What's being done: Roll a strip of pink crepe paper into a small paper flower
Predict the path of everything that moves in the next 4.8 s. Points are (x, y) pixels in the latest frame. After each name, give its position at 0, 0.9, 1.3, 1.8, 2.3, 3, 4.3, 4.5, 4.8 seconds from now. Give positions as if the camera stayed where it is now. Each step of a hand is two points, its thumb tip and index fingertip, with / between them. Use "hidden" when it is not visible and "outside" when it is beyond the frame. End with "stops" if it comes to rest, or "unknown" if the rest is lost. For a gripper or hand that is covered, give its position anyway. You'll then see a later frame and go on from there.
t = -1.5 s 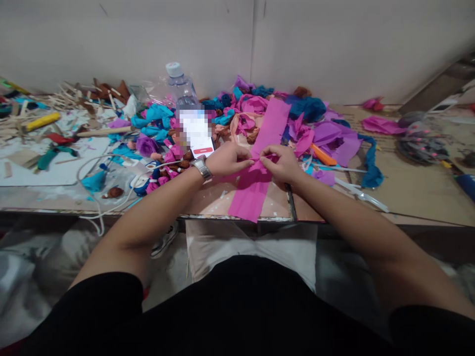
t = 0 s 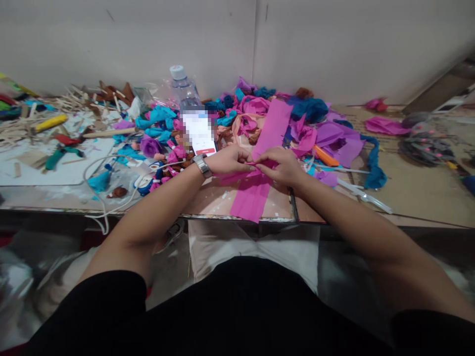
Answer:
small pink crepe paper strip: (252, 166) (251, 166) (251, 165) (252, 164) (255, 164) (257, 161) (257, 161) (258, 159) (257, 151)
left hand: (255, 171)/(248, 172) (254, 164)/(249, 170) (253, 163)/(248, 170) (253, 164)/(249, 170) (255, 164)/(251, 169) (255, 161)/(253, 165) (254, 163)/(250, 166) (251, 156)/(247, 160) (244, 137)/(241, 140)
right hand: (255, 166)/(254, 164) (255, 166)/(255, 165) (256, 164)/(255, 164) (256, 164)/(254, 164) (257, 163)/(256, 164) (258, 161)/(258, 162) (261, 162)/(262, 163) (265, 160)/(265, 161) (271, 151)/(271, 152)

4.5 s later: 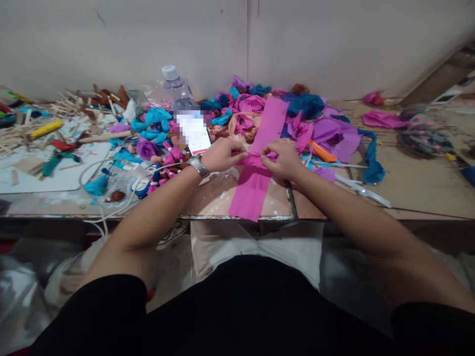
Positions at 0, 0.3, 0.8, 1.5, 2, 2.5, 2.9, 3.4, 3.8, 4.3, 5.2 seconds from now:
small pink crepe paper strip: (255, 157) (253, 149) (255, 158) (254, 164) (251, 165) (250, 165) (253, 162) (253, 161) (250, 163) (247, 165) (253, 162)
left hand: (248, 155)/(244, 159) (240, 135)/(238, 139) (250, 154)/(247, 153) (252, 167)/(246, 170) (250, 169)/(241, 171) (246, 170)/(239, 171) (251, 163)/(245, 168) (253, 164)/(248, 168) (254, 163)/(250, 167) stops
right hand: (262, 158)/(262, 159) (268, 148)/(268, 150) (261, 157)/(261, 158) (253, 165)/(255, 166) (252, 165)/(254, 167) (250, 166)/(252, 167) (254, 162)/(255, 163) stops

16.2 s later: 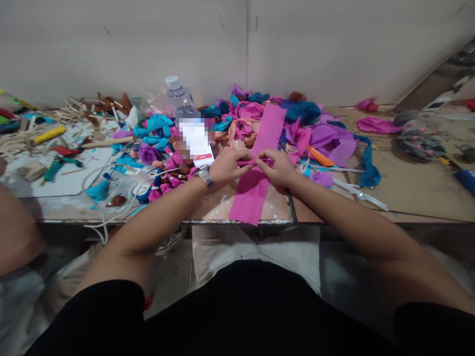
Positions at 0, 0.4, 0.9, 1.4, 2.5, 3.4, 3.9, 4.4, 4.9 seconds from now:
left hand: (254, 165)/(253, 166) (257, 162)/(253, 167) (256, 155)/(253, 159) (255, 158)/(253, 157) (245, 162)/(253, 153) (255, 159)/(252, 162) (255, 160)/(254, 161) (256, 163)/(254, 166) (255, 165)/(254, 168)

